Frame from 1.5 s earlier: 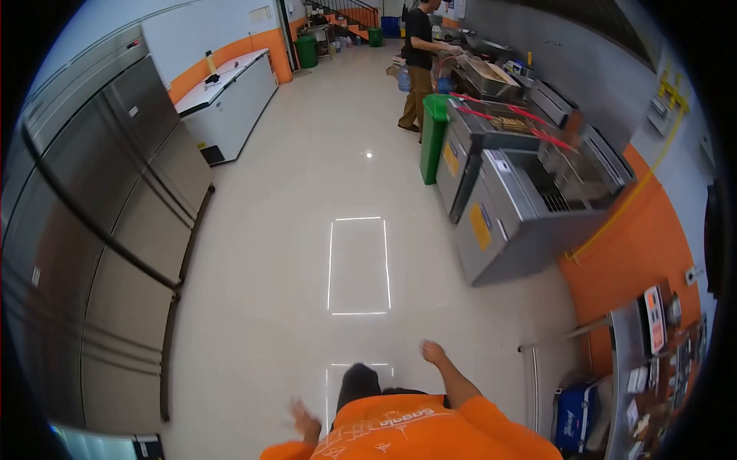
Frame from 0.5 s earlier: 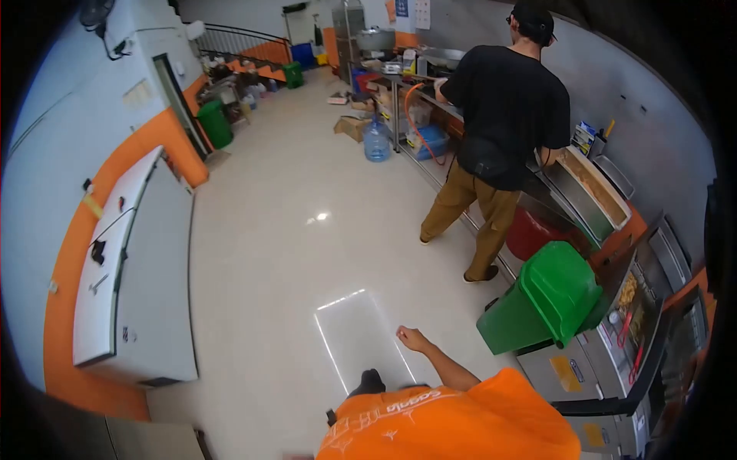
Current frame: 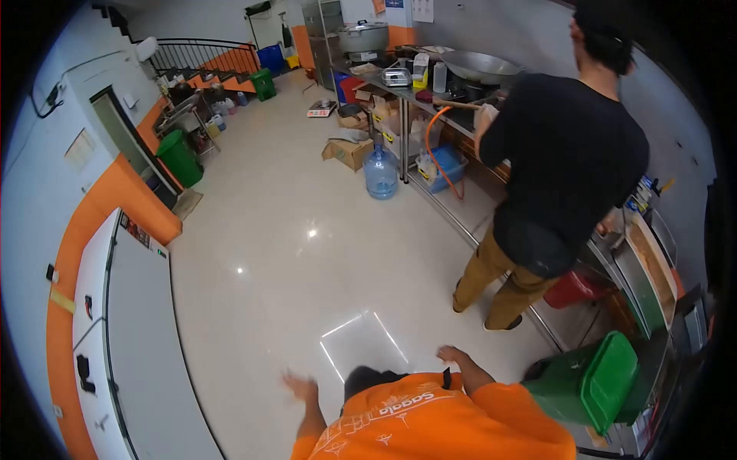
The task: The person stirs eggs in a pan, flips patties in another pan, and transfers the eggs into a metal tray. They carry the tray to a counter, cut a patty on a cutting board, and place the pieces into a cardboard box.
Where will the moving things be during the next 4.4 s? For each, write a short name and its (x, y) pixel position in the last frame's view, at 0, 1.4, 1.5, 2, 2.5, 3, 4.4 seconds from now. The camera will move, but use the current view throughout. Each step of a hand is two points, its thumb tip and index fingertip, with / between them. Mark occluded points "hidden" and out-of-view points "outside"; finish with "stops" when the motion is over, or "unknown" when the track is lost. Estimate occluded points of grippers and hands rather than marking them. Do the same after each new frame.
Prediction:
egg-stained grey slotted spatula: hidden (403, 34) (415, 39) (429, 45) (428, 43) (446, 47) (420, 41)
left hand: (312, 378)/(288, 373) (312, 134)/(313, 135) (323, 117)/(325, 118) (379, 50)/(384, 52) (409, 48)/(411, 49) (409, 47)/(411, 48) (415, 72)/(418, 71)
right hand: (437, 361)/(440, 359) (400, 37)/(404, 38) (413, 42)/(419, 41) (431, 44)/(434, 45) (430, 46)/(432, 47) (451, 48)/(451, 49) (421, 45)/(424, 45)

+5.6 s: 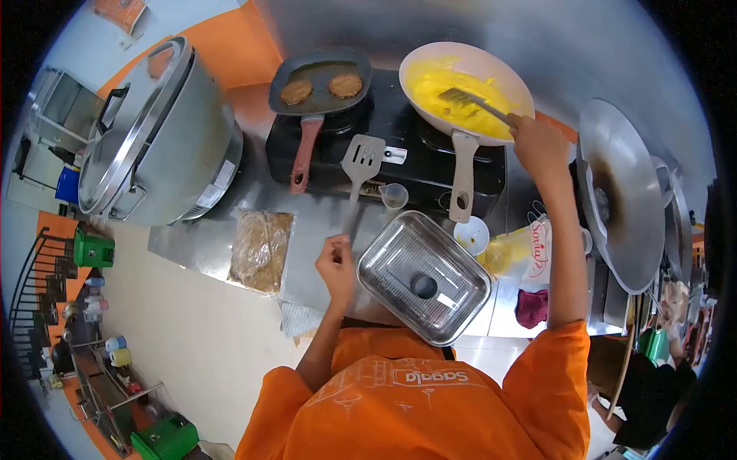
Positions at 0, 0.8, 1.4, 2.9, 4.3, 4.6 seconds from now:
egg-stained grey slotted spatula: (481, 103) (476, 117) (469, 126) (469, 81) (485, 94) (465, 85)
scrambled eggs: (458, 97) (434, 92) (436, 91) (457, 80) (457, 77) (458, 86)
left hand: (344, 240)/(347, 240) (309, 192)/(301, 191) (353, 237)/(344, 231) (469, 170)/(473, 168) (468, 169)/(464, 172) (471, 169)/(467, 172)
right hand: (523, 130)/(520, 128) (502, 140)/(503, 134) (503, 155)/(505, 150) (515, 100)/(506, 90) (517, 126)/(514, 115) (486, 119)/(480, 98)

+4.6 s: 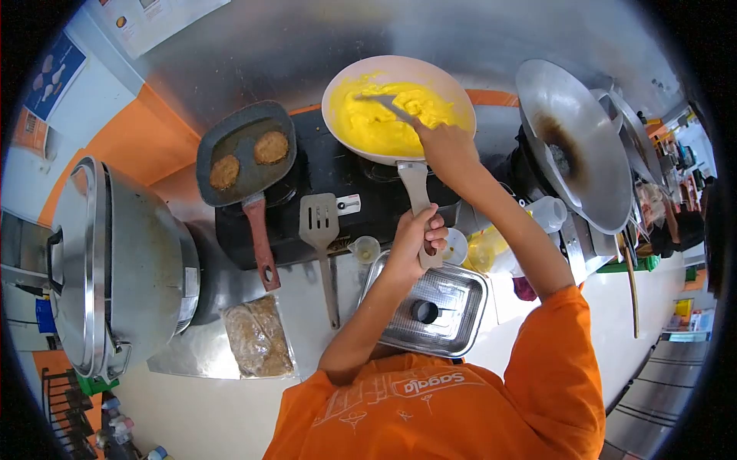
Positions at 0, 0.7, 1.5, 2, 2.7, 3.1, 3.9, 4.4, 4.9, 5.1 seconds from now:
egg-stained grey slotted spatula: (398, 112) (431, 151) (397, 91) (477, 131) (435, 63) (384, 91) (501, 138) (499, 177) (265, 349) (265, 325)
left hand: (436, 208)/(433, 210) (435, 211)/(434, 211) (443, 216)/(435, 218) (441, 214)/(434, 217) (443, 217)/(436, 219) (447, 216)/(441, 218) (448, 215)/(447, 217) (414, 295)/(426, 276) (301, 370)/(301, 365) (284, 343)/(286, 339)
right hand: (432, 142)/(418, 121) (483, 169)/(467, 154) (409, 113)/(412, 113) (518, 120)/(522, 116) (479, 54)/(469, 50) (416, 34)/(407, 36) (581, 129)/(562, 121) (558, 290)/(554, 262) (323, 387)/(313, 371) (328, 347)/(327, 327)

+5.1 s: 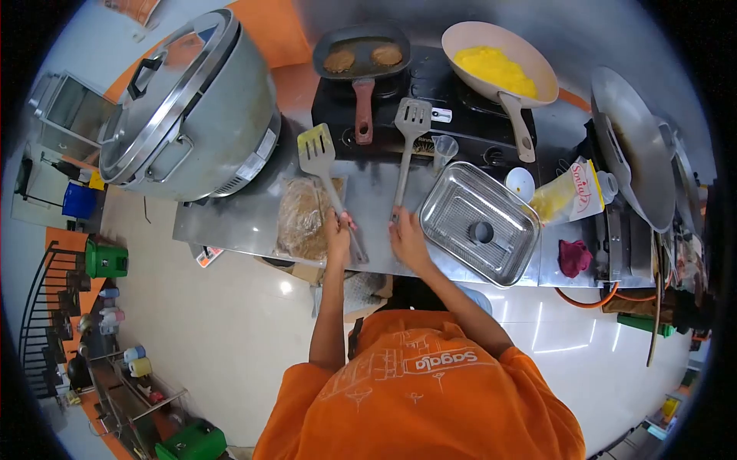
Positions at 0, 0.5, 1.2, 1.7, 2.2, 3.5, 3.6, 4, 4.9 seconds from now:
egg-stained grey slotted spatula: (332, 190) (339, 164) stops
grey slotted spatula: (408, 149) (409, 148) (412, 59) (407, 52) (382, 54) (395, 23) (394, 23) (395, 25) (384, 55)
brown patty: (339, 61) (339, 61) (339, 61) (339, 61) (339, 61) (322, 42) stops
left hand: (345, 212)/(346, 211) (345, 189)/(344, 186) (371, 155)/(374, 158) (347, 133)/(375, 134) (363, 126)/(373, 127) (359, 126)/(367, 127) (359, 126)/(367, 127) (361, 127)/(369, 126) (370, 126)/(379, 125)
right hand: (387, 228)/(393, 207) (394, 207)/(395, 189) (419, 69)/(417, 72) (422, 36)/(421, 42) (396, 27)/(403, 30) (406, 1)/(411, 11) (403, 1)/(408, 11) (404, 6)/(407, 11) (394, 34)/(392, 38)

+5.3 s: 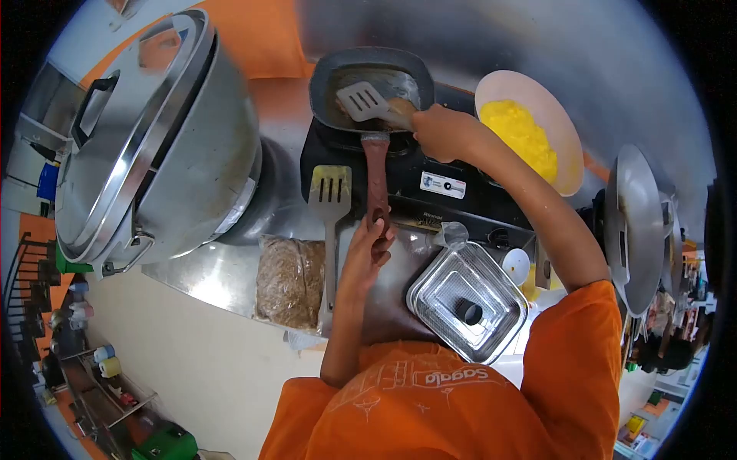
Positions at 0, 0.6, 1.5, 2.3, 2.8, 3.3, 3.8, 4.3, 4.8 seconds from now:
grey slotted spatula: (391, 115) (427, 126) (429, 120) (440, 101) (400, 109) (392, 95) (387, 112) (397, 89) (419, 90)
square grill pan with red-brown handle: (372, 90) (375, 91) (379, 95) (369, 91) (365, 93) (357, 100) (359, 95) (368, 92) (369, 90)
brown patty: (349, 106) (349, 106) (349, 106) (349, 106) (349, 106) (349, 106) (349, 106) (346, 81) (351, 83)
brown patty: (398, 112) (398, 112) (398, 112) (353, 113) (335, 99) (325, 91) (329, 102) (344, 72) (354, 76)
right hand: (419, 139)/(421, 131) (459, 149)/(450, 136) (463, 141)/(457, 131) (499, 95)/(479, 85) (454, 108)/(435, 96) (462, 89)/(448, 79) (439, 114)/(423, 100) (440, 101)/(428, 86) (457, 79)/(446, 76)

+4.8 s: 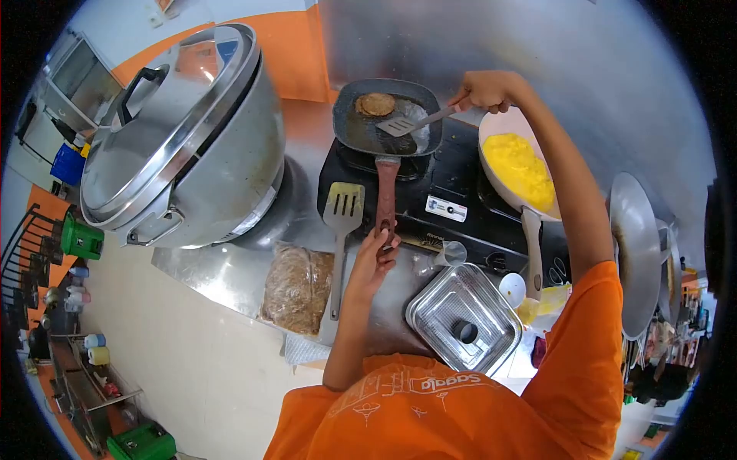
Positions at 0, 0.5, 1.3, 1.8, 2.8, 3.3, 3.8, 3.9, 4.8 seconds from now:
grey slotted spatula: (428, 120) (406, 115) (434, 146) (433, 157) (438, 153) (436, 150) (432, 147) (432, 147) (449, 139)
square grill pan with red-brown handle: (387, 117) (390, 117) (399, 121) (396, 121) (398, 121) (396, 120) (397, 121) (396, 121) (404, 125)
brown patty: (375, 103) (370, 98) (405, 118) (402, 140) (409, 143) (408, 140) (404, 138) (403, 138) (415, 115)
left hand: (386, 232)/(393, 225) (390, 233)/(397, 226) (379, 235)/(393, 227) (391, 242)/(382, 239) (364, 232)/(353, 230) (367, 229)/(357, 228) (366, 231)/(358, 228) (364, 231)/(356, 230) (374, 266)/(360, 257)
right hand: (461, 111)/(453, 109) (431, 126)/(426, 117) (460, 175)/(457, 160) (459, 177)/(461, 169) (459, 170)/(456, 167) (463, 171)/(460, 166) (462, 173)/(458, 163) (462, 173)/(458, 163) (475, 163)/(472, 153)

